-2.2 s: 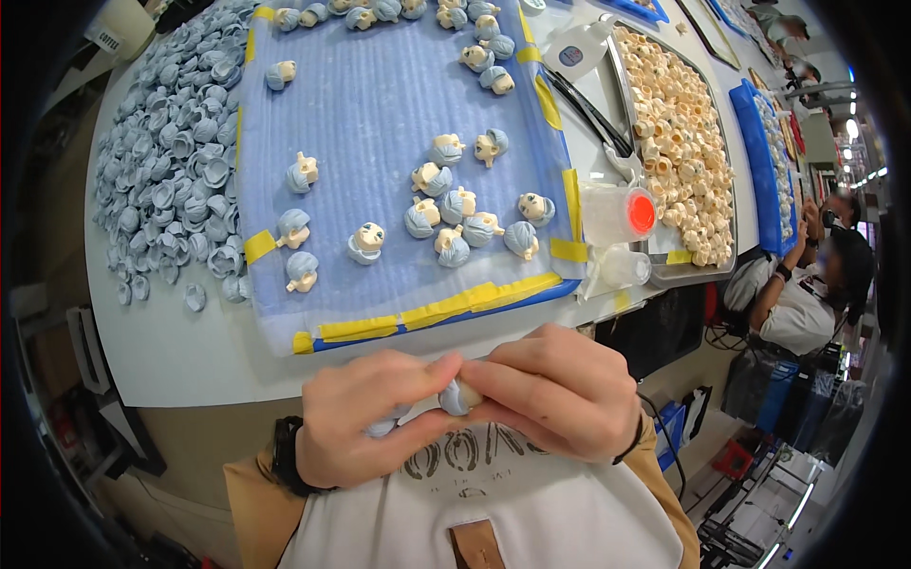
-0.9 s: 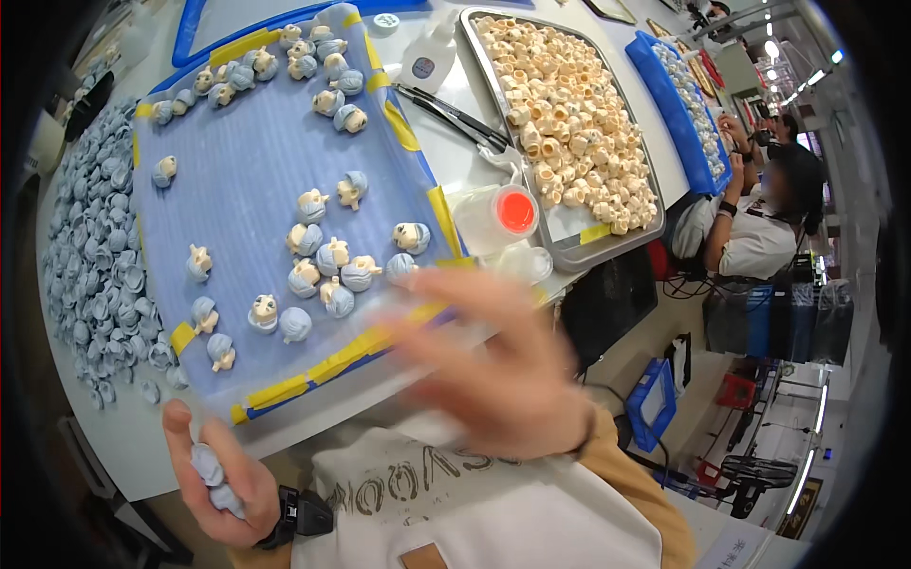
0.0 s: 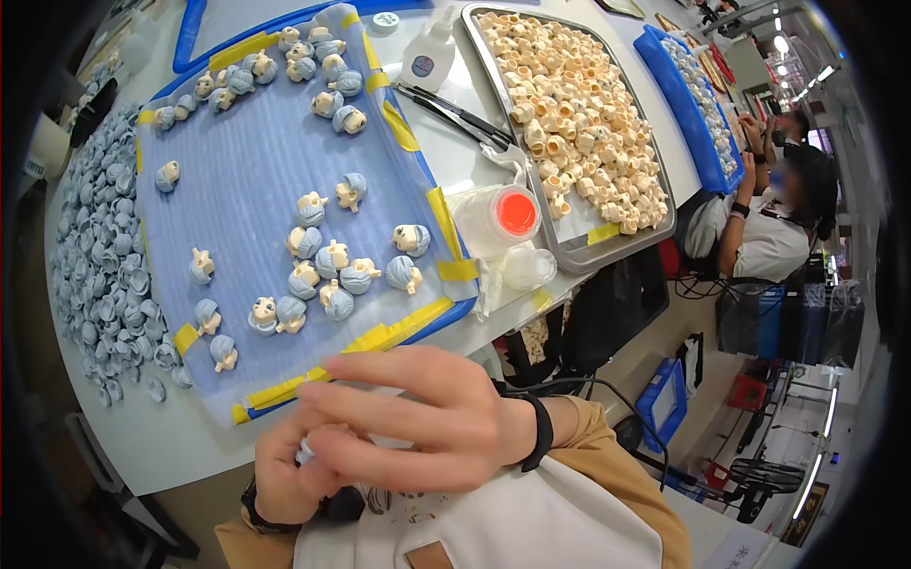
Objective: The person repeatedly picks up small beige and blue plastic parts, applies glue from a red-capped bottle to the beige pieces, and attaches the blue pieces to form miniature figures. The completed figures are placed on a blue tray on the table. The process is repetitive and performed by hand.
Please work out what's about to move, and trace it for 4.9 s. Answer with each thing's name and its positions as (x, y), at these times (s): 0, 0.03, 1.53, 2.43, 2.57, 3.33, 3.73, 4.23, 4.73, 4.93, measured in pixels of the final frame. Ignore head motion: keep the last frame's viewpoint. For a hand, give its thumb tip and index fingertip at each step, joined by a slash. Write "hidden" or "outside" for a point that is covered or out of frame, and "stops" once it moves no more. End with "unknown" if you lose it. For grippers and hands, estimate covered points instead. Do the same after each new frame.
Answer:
blue plastic hair piece: (306, 451) (303, 446) (322, 430) (324, 430) (325, 430) (323, 427) stops
left hand: (327, 458)/(345, 438) (325, 457)/(339, 438) (321, 453)/(325, 403) stops
right hand: (354, 444)/(334, 438) (356, 443)/(335, 435) (553, 249)/(564, 219) (551, 252)/(552, 231) (550, 252)/(554, 228) (544, 247)/(562, 224) (549, 238)/(562, 230) (565, 224)/(557, 234) (568, 216)/(557, 243) (570, 210)/(553, 244)

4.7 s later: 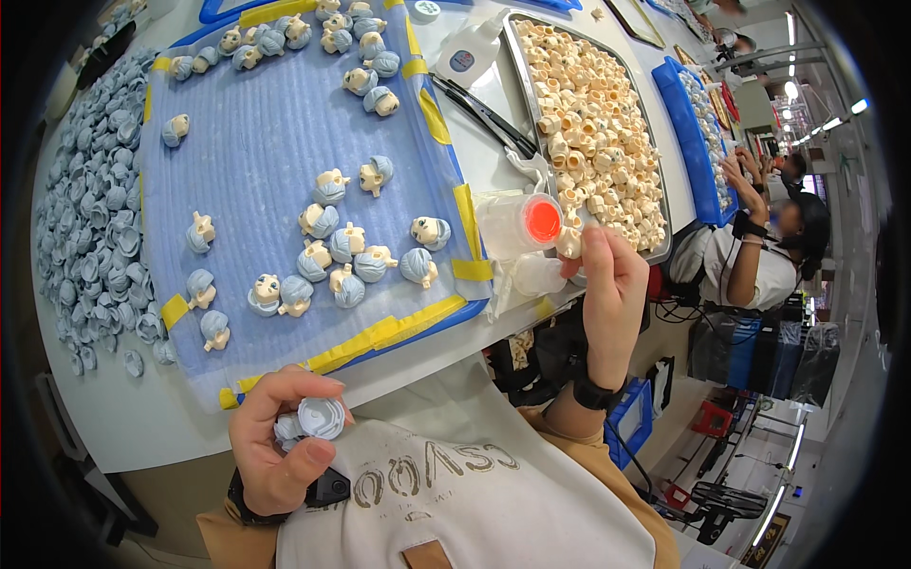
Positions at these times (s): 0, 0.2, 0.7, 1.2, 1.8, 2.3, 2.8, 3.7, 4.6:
beige plastic head: (569, 242) (570, 241) (578, 246) (427, 452) (393, 434) (358, 409) (382, 393) (379, 305) (379, 305)
blue plastic hair piece: (320, 417) (321, 412) (324, 410) (373, 432) (354, 434) (338, 410) (378, 410) (365, 304) (365, 304)
blue plastic hair piece: hidden hidden hidden (296, 445) hidden hidden hidden (311, 449) (361, 444)
left hand: (325, 446)/(328, 387) (315, 440)/(331, 381) (320, 437)/(314, 357) (371, 465)/(355, 401) (318, 443)/(366, 411) (287, 379)/(361, 390) (321, 382)/(382, 399) (322, 484)/(301, 391) (351, 467)/(380, 419)
right hand: (587, 229)/(569, 254) (590, 224)/(566, 254) (599, 235)/(572, 253) (413, 468)/(419, 416) (386, 442)/(388, 415) (345, 439)/(347, 388) (374, 421)/(368, 372) (596, 251)/(605, 222) (406, 443)/(395, 441)

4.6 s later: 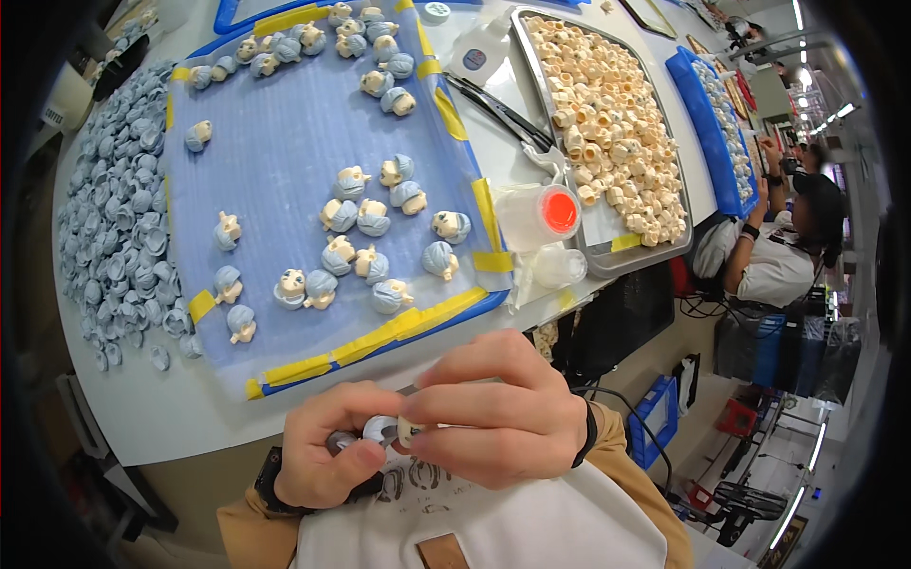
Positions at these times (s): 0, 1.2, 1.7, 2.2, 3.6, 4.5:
beige plastic head: (410, 431) (579, 235) (584, 231) (619, 305) (400, 415) (340, 298)
blue plastic hair piece: (380, 431) (360, 420) (358, 418) (360, 416) (384, 415) (351, 293)
blue plastic hair piece: (340, 442) (326, 429) (324, 427) (323, 427) (328, 422) (335, 434)
left hand: (370, 452)/(400, 407) (362, 452)/(357, 390) (347, 439)/(360, 390) (344, 440)/(364, 387) (366, 417)/(378, 407) (305, 450)/(318, 386)
right hand: (424, 430)/(412, 425) (578, 251)/(598, 232) (582, 229)/(598, 238) (622, 301)/(593, 295) (417, 425)/(393, 397) (397, 373)/(378, 311)

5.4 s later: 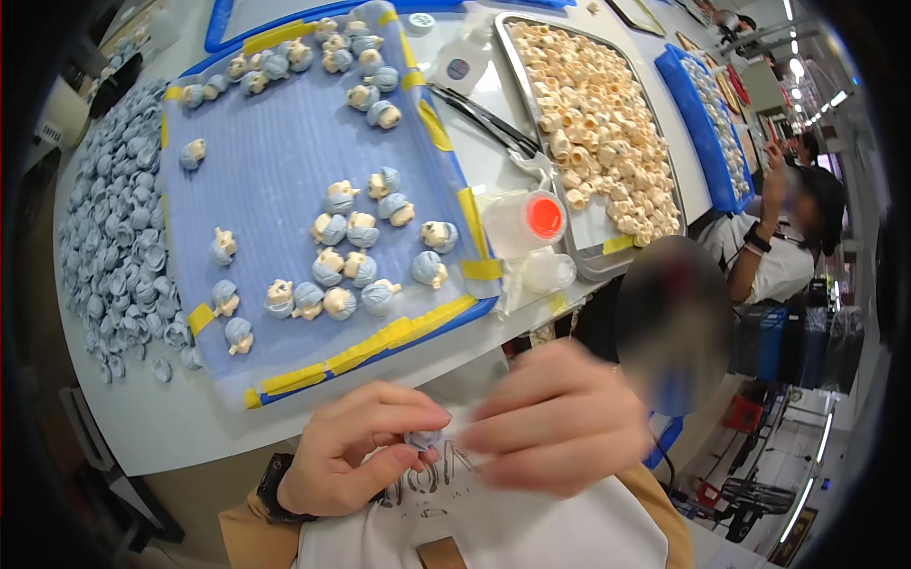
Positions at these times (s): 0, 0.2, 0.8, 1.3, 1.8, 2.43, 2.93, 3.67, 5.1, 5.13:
beige plastic head: hidden (411, 456) (417, 438) (581, 245) (579, 237) (576, 243) (581, 241) (587, 242) (441, 412) (440, 412)
blue plastic hair piece: (423, 438) (377, 462) (398, 440) (377, 415) (375, 406) (378, 409) hidden hidden (417, 420) (415, 420)
left hand: (405, 456)/(429, 418) (384, 470)/(413, 425) (389, 440)/(416, 411) (365, 421)/(392, 382) (366, 421)/(388, 367) (369, 420)/(391, 374) unknown
right hand: (516, 443)/(507, 435) (418, 466)/(407, 435) (462, 447)/(454, 415) (595, 253)/(598, 231) (587, 248)/(592, 224) (572, 253)/(594, 241) (585, 235)/(581, 244) (601, 217)/(580, 264) (438, 434)/(434, 382) (436, 432)/(432, 381)

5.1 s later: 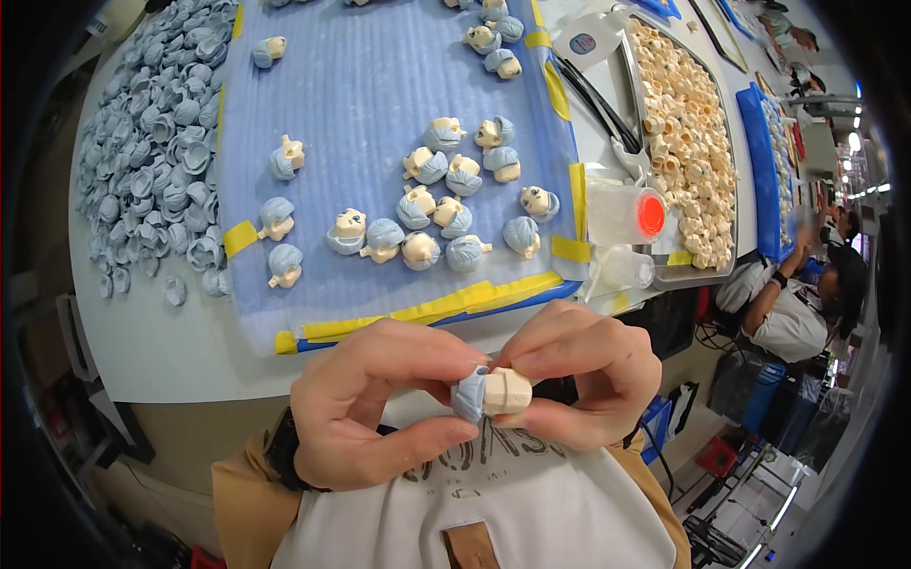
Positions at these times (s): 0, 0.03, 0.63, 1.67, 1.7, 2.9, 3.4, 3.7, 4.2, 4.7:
beige plastic head: (507, 391) (505, 391) (463, 366) hidden hidden (476, 240) stops
blue plastic hair piece: (468, 394) (467, 394) (462, 385) hidden hidden hidden (486, 248) stops
beige plastic head: hidden hidden hidden hidden hidden hidden hidden (695, 245) (716, 293) (697, 273)
handful of blue plastic hair pieces: hidden hidden hidden (221, 280) (221, 278) (168, 345) (158, 348) (171, 385) (243, 415) (361, 444)
left hand: (467, 447)/(462, 362) (468, 450)/(459, 363) (425, 385)/(418, 274) (281, 308)/(237, 265) (280, 308)/(238, 268) (155, 312)/(140, 278) (119, 312)/(128, 272) (128, 331)/(157, 304) (207, 404)/(252, 373) (427, 476)/(411, 433)
right hand: (504, 415)/(526, 360) (501, 413)/(523, 360) (445, 390)/(465, 335) (463, 332)/(462, 272) (463, 332)/(462, 273) (452, 328)/(468, 275) (484, 335)/(501, 292) (697, 249)/(705, 240) (702, 306)/(724, 286) (450, 466)/(443, 437)

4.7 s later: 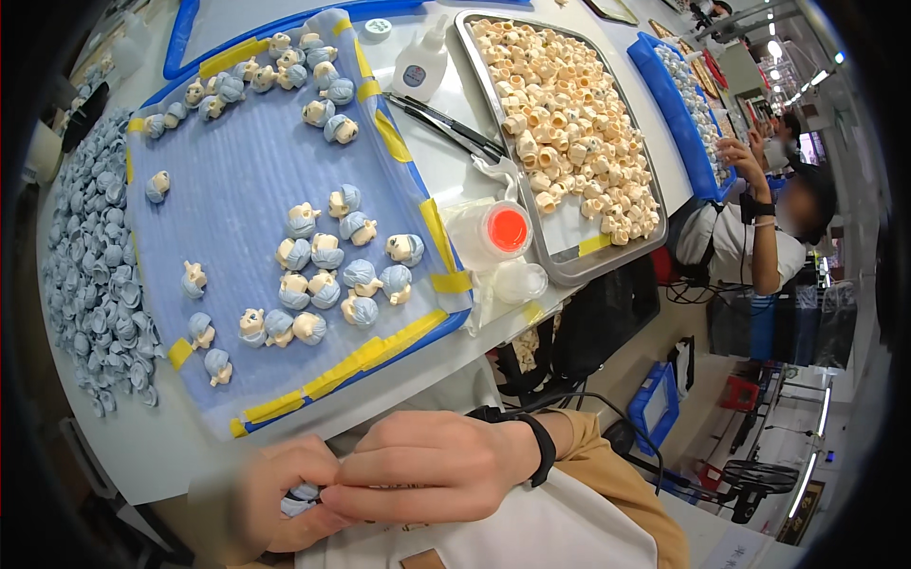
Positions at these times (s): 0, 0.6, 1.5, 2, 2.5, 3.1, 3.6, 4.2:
beige plastic head: (589, 264) (544, 251) (539, 239) (534, 249) (539, 245) (547, 240) (549, 247) (578, 252)
handful of blue plastic hair pieces: (299, 498) (229, 464) (222, 451) (227, 449) (238, 479) (232, 459) (239, 456) (242, 448)
left hand: (359, 517)/(341, 483) (224, 479)/(201, 411) (220, 468)/(196, 400) (217, 461)/(201, 403) (194, 448)/(220, 447) (234, 473)/(216, 418) (238, 473)/(230, 410) (229, 452)/(230, 406)
right hand: (367, 507)/(342, 484) (561, 261)/(562, 246) (548, 252)/(554, 233) (535, 268)/(550, 238) (538, 251)/(557, 247) (566, 222)/(550, 261) (564, 222)/(554, 271) (591, 241)/(569, 253)

